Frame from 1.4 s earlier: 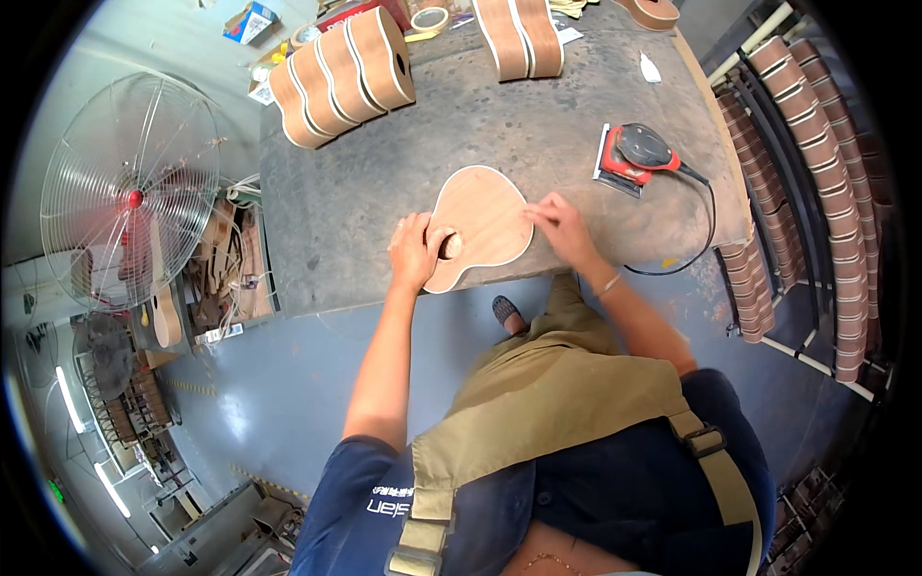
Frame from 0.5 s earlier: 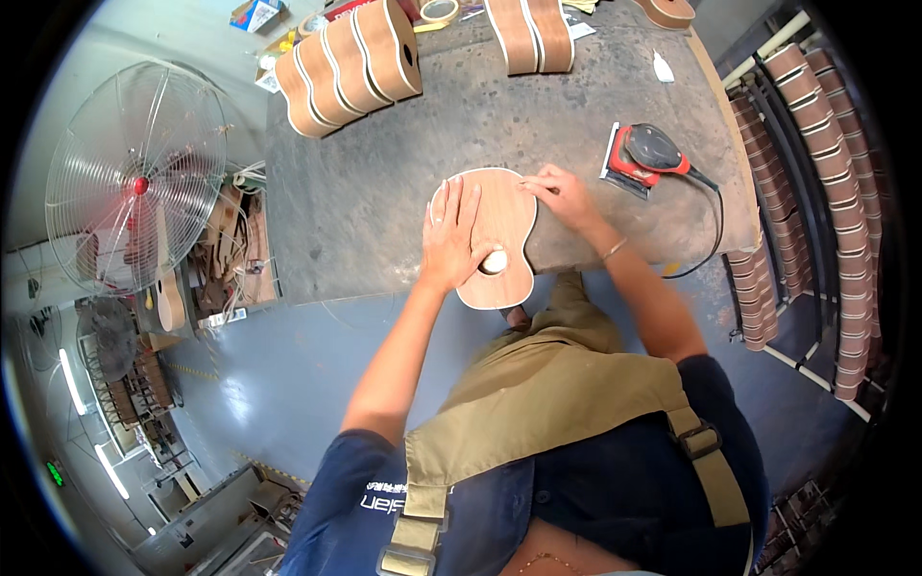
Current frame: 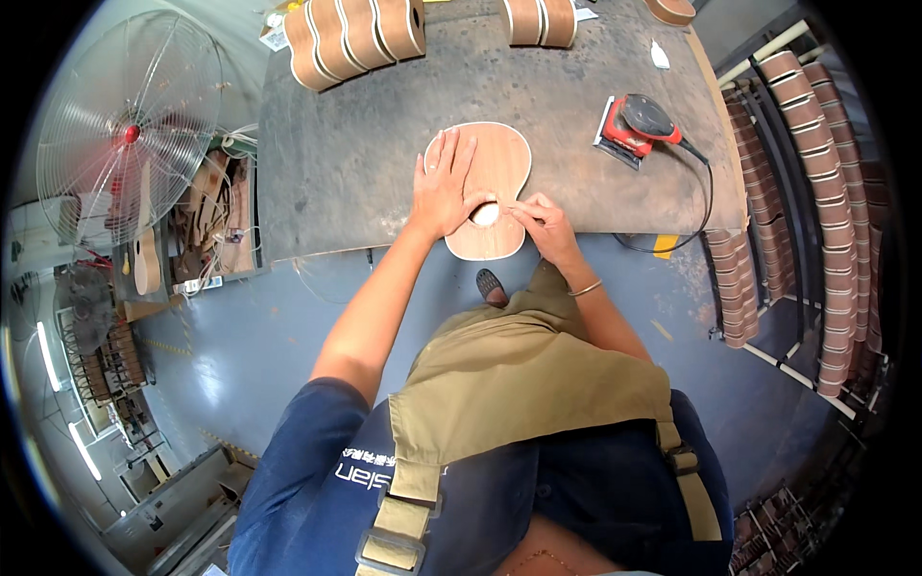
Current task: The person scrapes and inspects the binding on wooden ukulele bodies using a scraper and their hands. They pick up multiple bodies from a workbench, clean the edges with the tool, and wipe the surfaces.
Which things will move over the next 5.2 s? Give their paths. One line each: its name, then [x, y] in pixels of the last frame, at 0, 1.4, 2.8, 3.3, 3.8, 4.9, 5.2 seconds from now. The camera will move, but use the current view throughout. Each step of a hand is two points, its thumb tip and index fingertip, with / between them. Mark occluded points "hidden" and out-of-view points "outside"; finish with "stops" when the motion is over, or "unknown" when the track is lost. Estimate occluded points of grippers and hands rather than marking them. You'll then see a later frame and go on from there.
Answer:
thin metal scraper blade: [507, 207] [589, 188] [538, 197] [504, 260] [532, 139] [545, 179] [541, 150]
left hand: [492, 198]/[472, 139] [460, 147]/[440, 123] [458, 130]/[450, 133] [489, 128]/[477, 116] [489, 205]/[444, 182] [494, 198]/[449, 186] [497, 201]/[454, 194]
right hand: [515, 215]/[507, 208] [588, 195]/[581, 192] [544, 206]/[537, 197] [507, 264]/[498, 257] [544, 131]/[530, 132] [543, 185]/[540, 174] [548, 156]/[540, 149]

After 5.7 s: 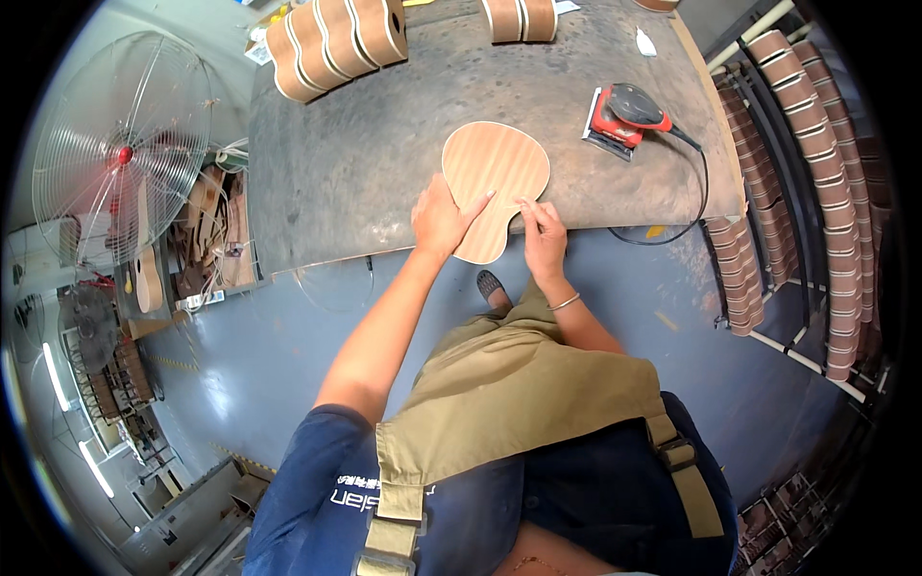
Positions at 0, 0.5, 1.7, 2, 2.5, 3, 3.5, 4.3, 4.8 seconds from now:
wooden ukulele body with white binding: [491, 186] [491, 185] outside stops
wooden ukulele body with white binding: [380, 24] [380, 24] [380, 24] [380, 24] [394, 22] [477, 197] [485, 212] [481, 200] [481, 200]
thin metal scraper blade: [519, 203] [478, 285] [612, 202] [601, 200] [589, 203] [465, 125] [482, 156] [464, 155] [464, 177]
left hand: [490, 196]/[449, 192] [494, 194]/[447, 183] [437, 10]/[451, 13] [417, 21]/[374, 19] [418, 53]/[367, 35] [499, 267]/[440, 205] [498, 279]/[469, 216] [450, 158]/[453, 155] [439, 183]/[450, 175]
right hand: [521, 209]/[516, 199] [484, 296]/[475, 289] [611, 208]/[606, 201] [600, 206]/[596, 198] [589, 207]/[584, 198] [485, 138]/[472, 125] [495, 169]/[486, 158] [477, 161]/[477, 160] [484, 173]/[475, 166]

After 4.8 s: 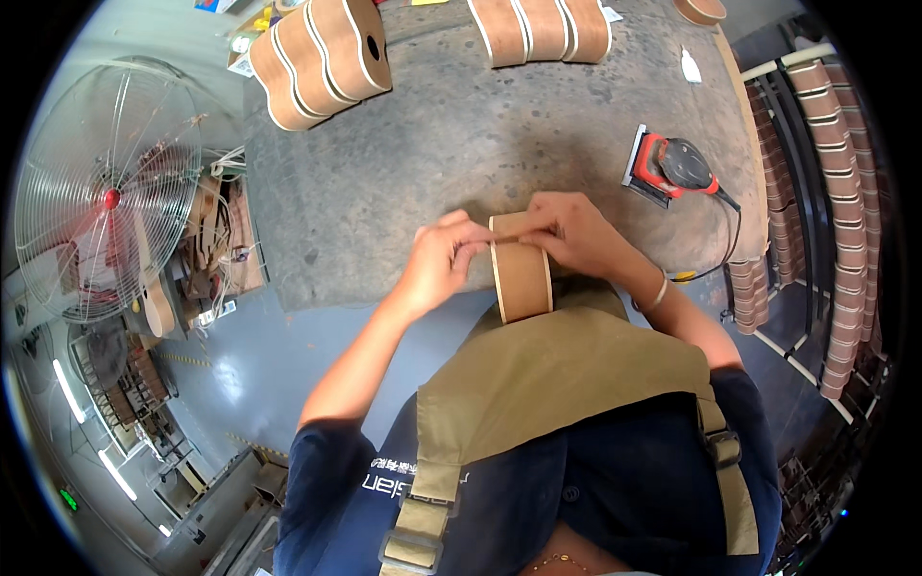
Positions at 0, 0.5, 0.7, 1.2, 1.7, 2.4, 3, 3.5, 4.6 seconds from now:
thin metal scraper blade: [503, 239] [497, 216] [496, 238] [503, 267] [517, 311] [519, 172] [517, 248] [519, 211] [522, 198]
left hand: [475, 241]/[487, 234] [477, 229]/[485, 223] [477, 242]/[484, 234] [475, 271]/[487, 267] [498, 320]/[513, 314] [500, 180]/[502, 176] [495, 247]/[509, 242] [498, 222]/[503, 218] [502, 205]/[497, 203]
right hand: [526, 237]/[515, 228] [517, 223]/[509, 216] [523, 238]/[507, 230] [537, 269]/[513, 261] [552, 315]/[528, 310] [541, 172]/[528, 164] [566, 247]/[537, 231] [553, 219]/[532, 206] [557, 204]/[532, 190]

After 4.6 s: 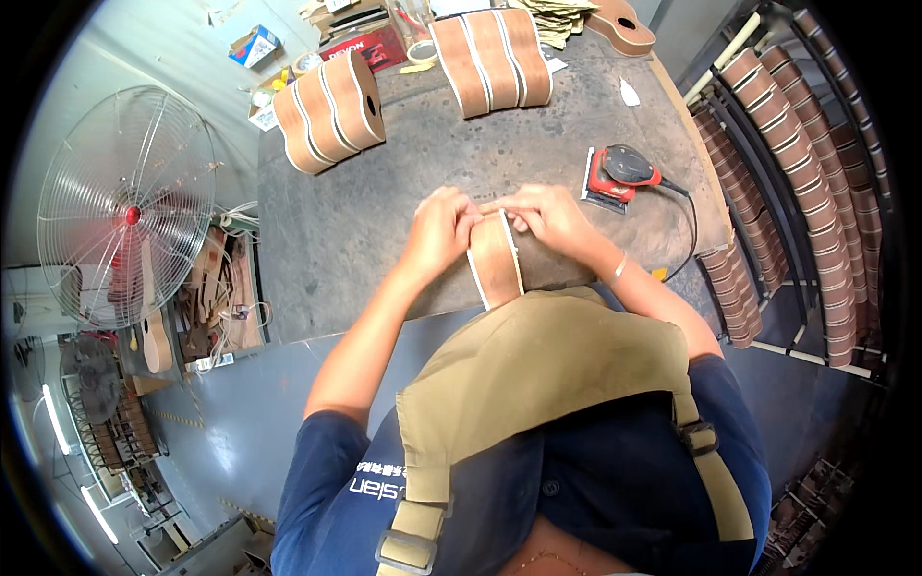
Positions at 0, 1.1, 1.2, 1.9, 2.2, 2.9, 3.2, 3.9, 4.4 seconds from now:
wooden ukulele body with white binding: [494, 259] [504, 264] [501, 255] [509, 309] [506, 303] [502, 296] stops
thin metal scraper blade: [493, 210] [586, 246] [585, 242] [490, 288] [519, 221] [485, 263] [485, 269] [499, 343] [498, 252]
left hand: [476, 217]/[472, 216] [464, 249]/[469, 228] [457, 256]/[455, 232] [525, 366]/[493, 351] [505, 318]/[473, 311] [464, 269]/[471, 264] [463, 272]/[468, 268] [478, 338]/[481, 338] [483, 256]/[487, 256]
right hand: [523, 214]/[500, 204] [594, 270]/[589, 253] [598, 266]/[594, 248] [514, 293]/[507, 287] [536, 229]/[533, 226] [502, 260]/[503, 258] [501, 266]/[501, 262] [519, 338]/[513, 333] [513, 251]/[503, 248]

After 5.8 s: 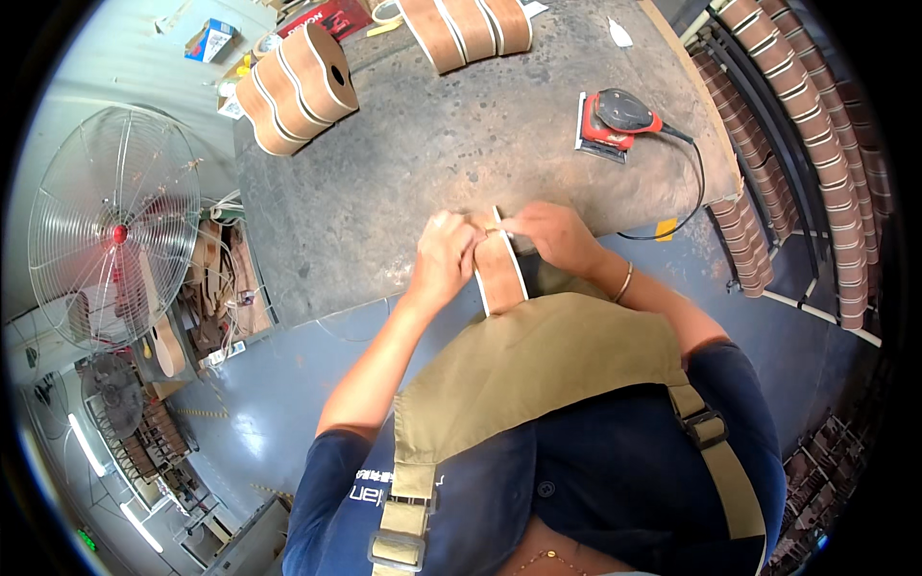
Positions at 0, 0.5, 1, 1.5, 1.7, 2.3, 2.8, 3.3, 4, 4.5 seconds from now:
wooden ukulele body with white binding: [498, 265] [498, 265] [498, 265] [495, 268] [491, 266] [488, 264] [486, 271] [474, 258] stops
thin metal scraper blade: [493, 228] [496, 216] [507, 261] [569, 218] [578, 218] [518, 210] [522, 213] [457, 216] [456, 244] [474, 305]
left hand: [474, 238]/[472, 239] [480, 226]/[477, 227] [495, 270]/[493, 272] [530, 305]/[453, 230] [484, 280]/[422, 238] [483, 271]/[466, 237] [512, 315]/[468, 256] [444, 217]/[439, 195] [432, 260]/[444, 251] [456, 308]/[463, 300]
right hand: [525, 234]/[501, 226] [521, 212]/[504, 211] [540, 260]/[514, 258] [581, 237]/[575, 227] [576, 235]/[571, 235] [517, 229]/[515, 229] [521, 232]/[524, 231] [473, 212]/[474, 211] [477, 242]/[467, 238] [497, 298]/[485, 292]

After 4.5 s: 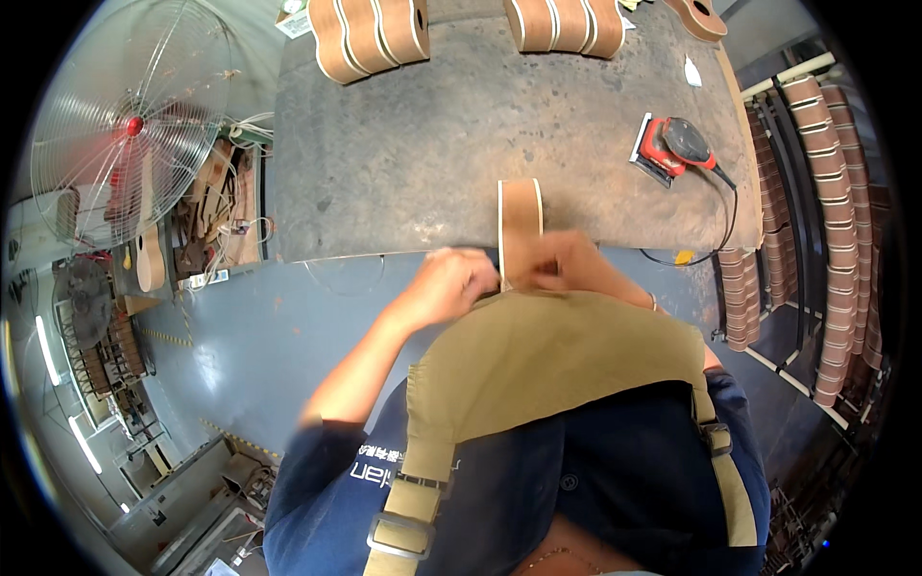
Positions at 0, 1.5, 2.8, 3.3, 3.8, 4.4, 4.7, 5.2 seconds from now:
wooden ukulele body with white binding: [520, 236] [520, 236] [520, 236] [520, 236] [520, 236] [518, 265] [506, 221] [508, 241]
thin metal scraper blade: [507, 279] [527, 191] [532, 251] [532, 194] [543, 281] [607, 259] [573, 220] [493, 205]
left hand: [487, 278]/[497, 272] [506, 191]/[508, 193] [512, 260]/[519, 257] [515, 197]/[521, 196] [526, 283]/[525, 281] [492, 226]/[504, 211] [490, 266]/[458, 241] [522, 289]/[495, 269]
right hand: [532, 278]/[522, 269] [556, 200]/[534, 187] [556, 272]/[539, 256] [563, 202]/[540, 189] [566, 301]/[548, 280] [617, 283]/[617, 271] [586, 241]/[582, 228] [510, 210]/[499, 201]

